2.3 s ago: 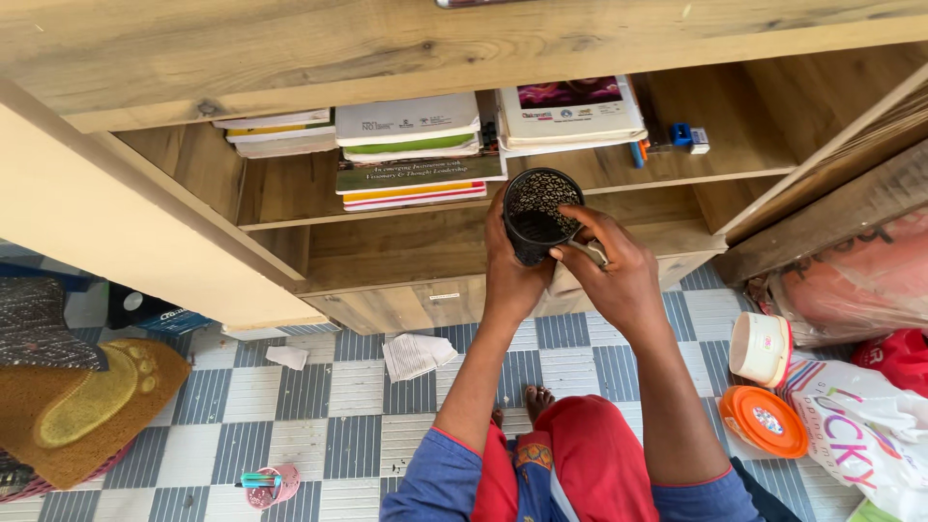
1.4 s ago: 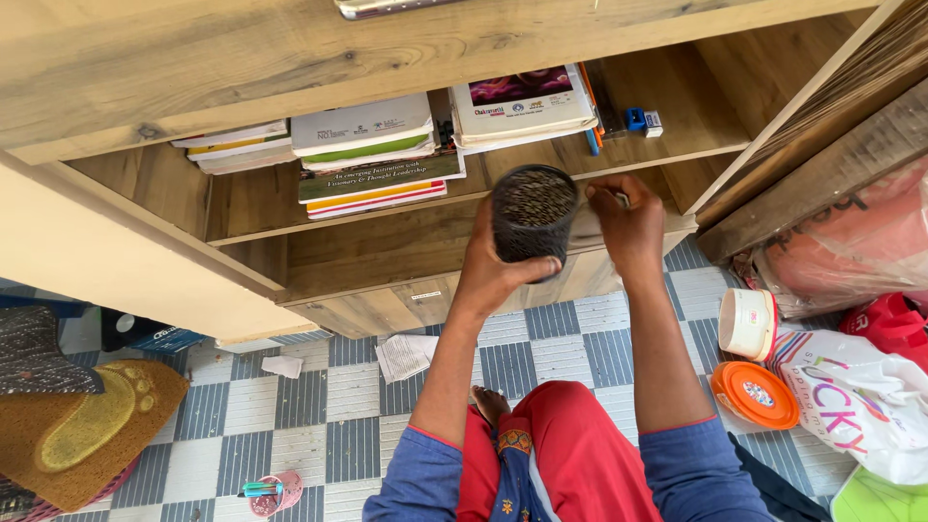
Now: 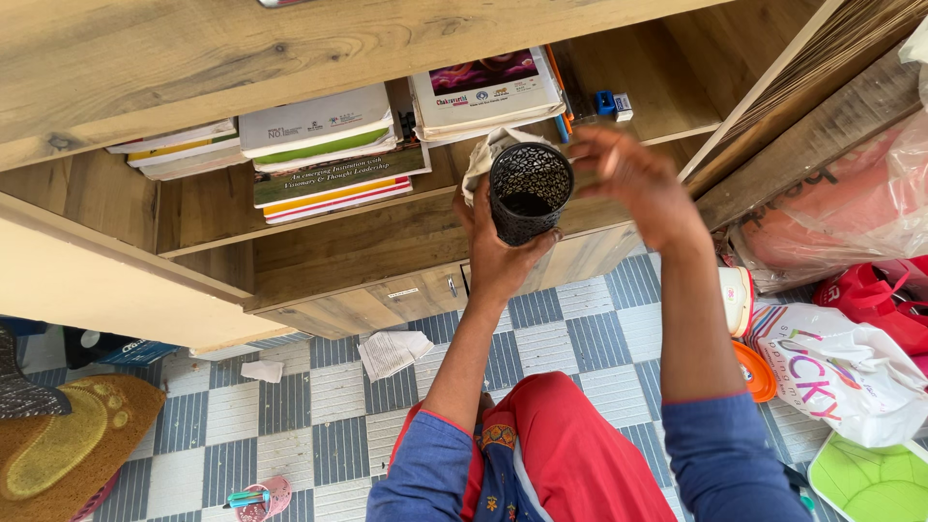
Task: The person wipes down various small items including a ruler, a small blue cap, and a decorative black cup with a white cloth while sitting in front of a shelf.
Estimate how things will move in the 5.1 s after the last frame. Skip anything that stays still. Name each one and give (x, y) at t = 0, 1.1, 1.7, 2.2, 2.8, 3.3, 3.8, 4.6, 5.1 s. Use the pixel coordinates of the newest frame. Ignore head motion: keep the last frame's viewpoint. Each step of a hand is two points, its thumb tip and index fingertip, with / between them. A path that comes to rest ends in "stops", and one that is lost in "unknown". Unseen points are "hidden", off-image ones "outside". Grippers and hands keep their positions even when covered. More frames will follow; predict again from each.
black perforated cup: (529, 190) (538, 234) (536, 237) (543, 238) (540, 166) (525, 161) (529, 154) stops
white cloth: (486, 154) (495, 198) (446, 218) (451, 225) (489, 124) (475, 127) (474, 122) stops
small blue sharpener and white eraser: (613, 104) (613, 104) (613, 104) (613, 104) (613, 104) (613, 104) (601, 103) (604, 102) (591, 85)
left hand: (564, 237)/(492, 170) (549, 278)/(487, 213) (478, 277)/(438, 227) (481, 279)/(444, 237) (559, 204)/(488, 140) (564, 197)/(483, 148) (565, 187)/(478, 138) stops
right hand: (594, 167)/(587, 136) (529, 274)/(559, 195) (516, 264)/(559, 211) (523, 264)/(572, 209) (514, 212)/(577, 131) (623, 130)/(620, 100) (598, 117)/(597, 80) (603, 110)/(610, 90) (593, 94)/(595, 71)

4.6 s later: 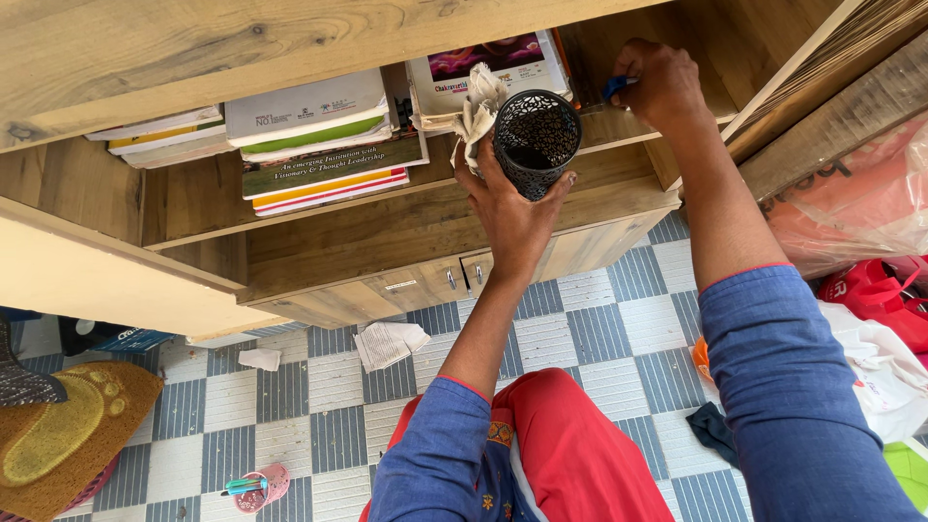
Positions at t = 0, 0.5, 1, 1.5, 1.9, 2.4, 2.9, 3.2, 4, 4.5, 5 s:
small blue sharpener and white eraser: (616, 88) (605, 71) (508, 124) hidden hidden hidden hidden hidden hidden hidden hidden
clear plastic ruler: (583, 75) (583, 75) (583, 75) (583, 75) (583, 75) (583, 75) (583, 75) (583, 75) (580, 72) (582, 78) (608, 77)
right hand: (614, 96)/(622, 76) (605, 80)/(608, 56) (527, 135)/(518, 104) (549, 152)/(518, 150) (545, 151)/(528, 159) (534, 144)/(520, 144) (604, 74)/(598, 61) (591, 82)/(602, 75) (585, 95)/(604, 89) (595, 86)/(602, 84) (627, 82)/(638, 74)

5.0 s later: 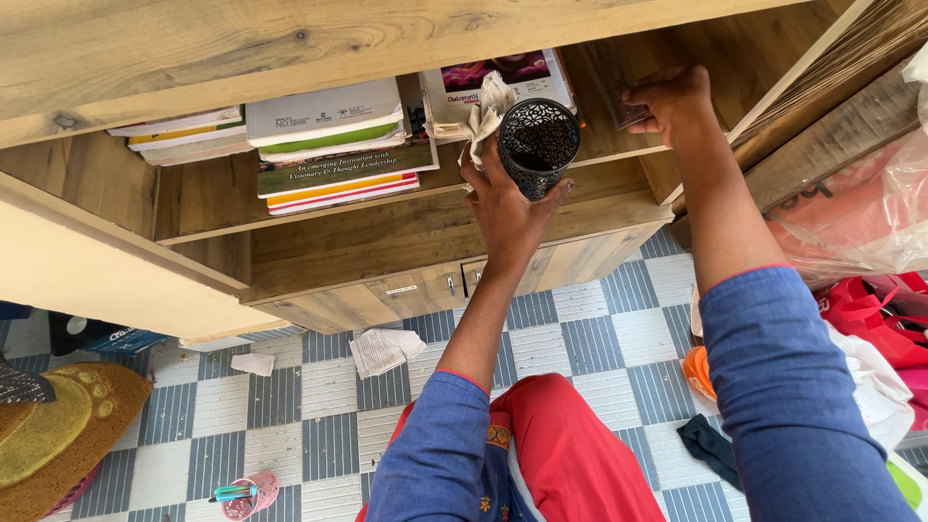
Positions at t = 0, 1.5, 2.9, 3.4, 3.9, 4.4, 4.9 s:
black perforated cup: (536, 145) (535, 134) (547, 224) (519, 263) (485, 267) (481, 263) (485, 231)
white cloth: (489, 109) (487, 115) (521, 180) (503, 217) (520, 216) (514, 206) (542, 250)
clear plastic ruler: (615, 87) (573, 117) (585, 211) (547, 251) (511, 252) (505, 243) (511, 198)
left hand: (569, 184)/(485, 131) (573, 176)/(488, 123) (570, 281)/(517, 188) (545, 314)/(499, 229) (519, 314)/(470, 240) (515, 302)/(455, 232) (523, 266)/(452, 214)
right hand: (627, 96)/(637, 88) (605, 82)/(590, 70) (565, 147)/(536, 162) (543, 211)/(532, 207) (551, 212)/(540, 211) (547, 216)/(560, 199) (575, 144)/(594, 120)

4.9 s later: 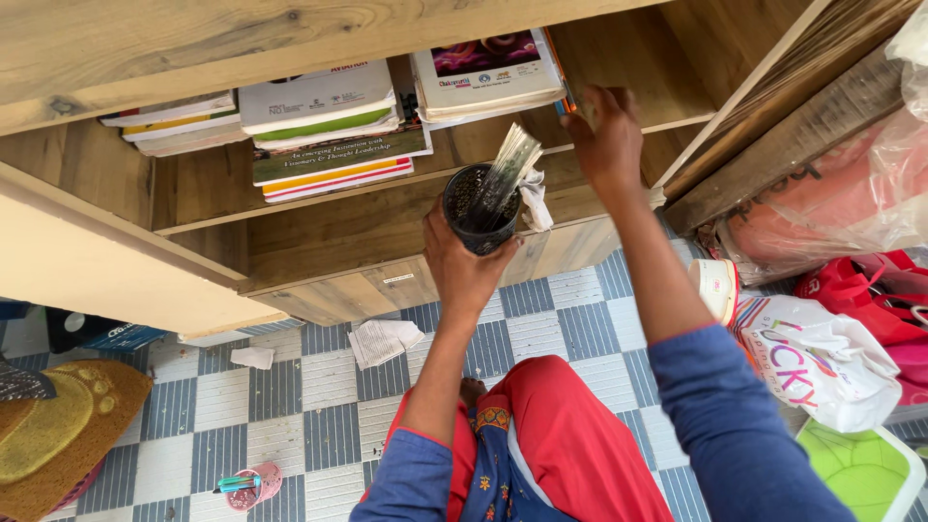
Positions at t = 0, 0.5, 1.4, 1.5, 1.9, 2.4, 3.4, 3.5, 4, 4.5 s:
black perforated cup: (481, 207) (493, 193) (500, 182) (501, 180) (504, 171) (511, 162) (503, 167) (504, 168) (525, 176) (529, 180)
clear plastic ruler: (506, 170) (515, 152) (521, 140) (521, 138) (526, 129) (532, 119) (524, 123) (523, 123) (556, 132) (551, 129)
blue pen: (561, 106) (561, 106) (562, 63) (567, 66) (585, 70) (588, 80) (612, 61) (631, 81) (574, 179) (526, 185)
left hand: (520, 242)/(448, 192) (529, 224)/(453, 180) (540, 216)/(458, 170) (540, 215)/(459, 170) (541, 203)/(464, 162) (547, 195)/(473, 152) (541, 197)/(462, 158) (541, 198)/(462, 158) (557, 209)/(486, 159) (562, 212)/(487, 165)
right hand: (568, 121)/(586, 96) (568, 110)/(583, 103) (590, 85)/(591, 89) (596, 90)/(601, 92) (629, 93)/(633, 94) (623, 101)/(628, 101) (660, 80)/(656, 91) (691, 94)/(692, 94) (630, 143)/(620, 126) (563, 158)/(544, 150)

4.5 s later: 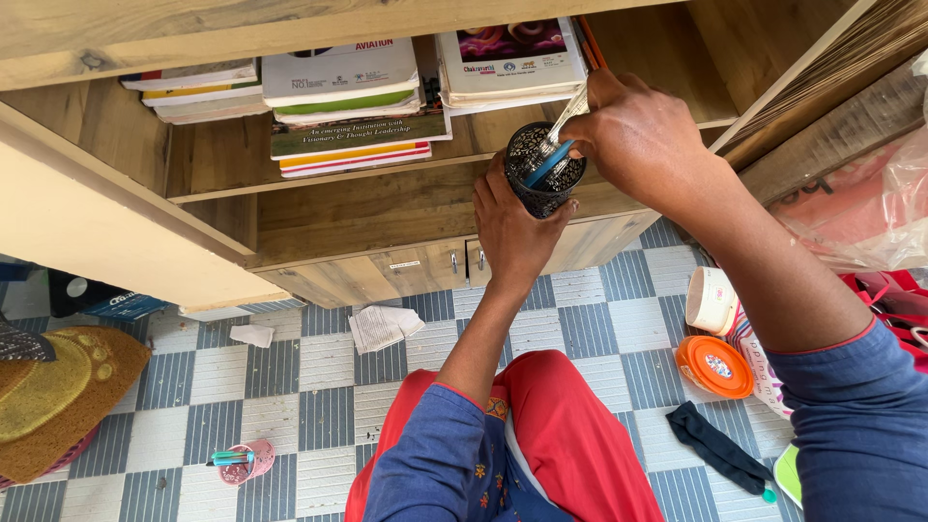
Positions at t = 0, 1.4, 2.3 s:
black perforated cup: (542, 170) (523, 165) (517, 173)
clear plastic ruler: (568, 119) (549, 125) (547, 110)
blue pen: (550, 162) (547, 98) (518, 152)
left hand: (573, 204)/(501, 151) (560, 198)/(481, 154) (550, 207)/(476, 160)
right hand: (579, 148)/(561, 139) (605, 147)/(604, 127) (539, 136)/(541, 131)

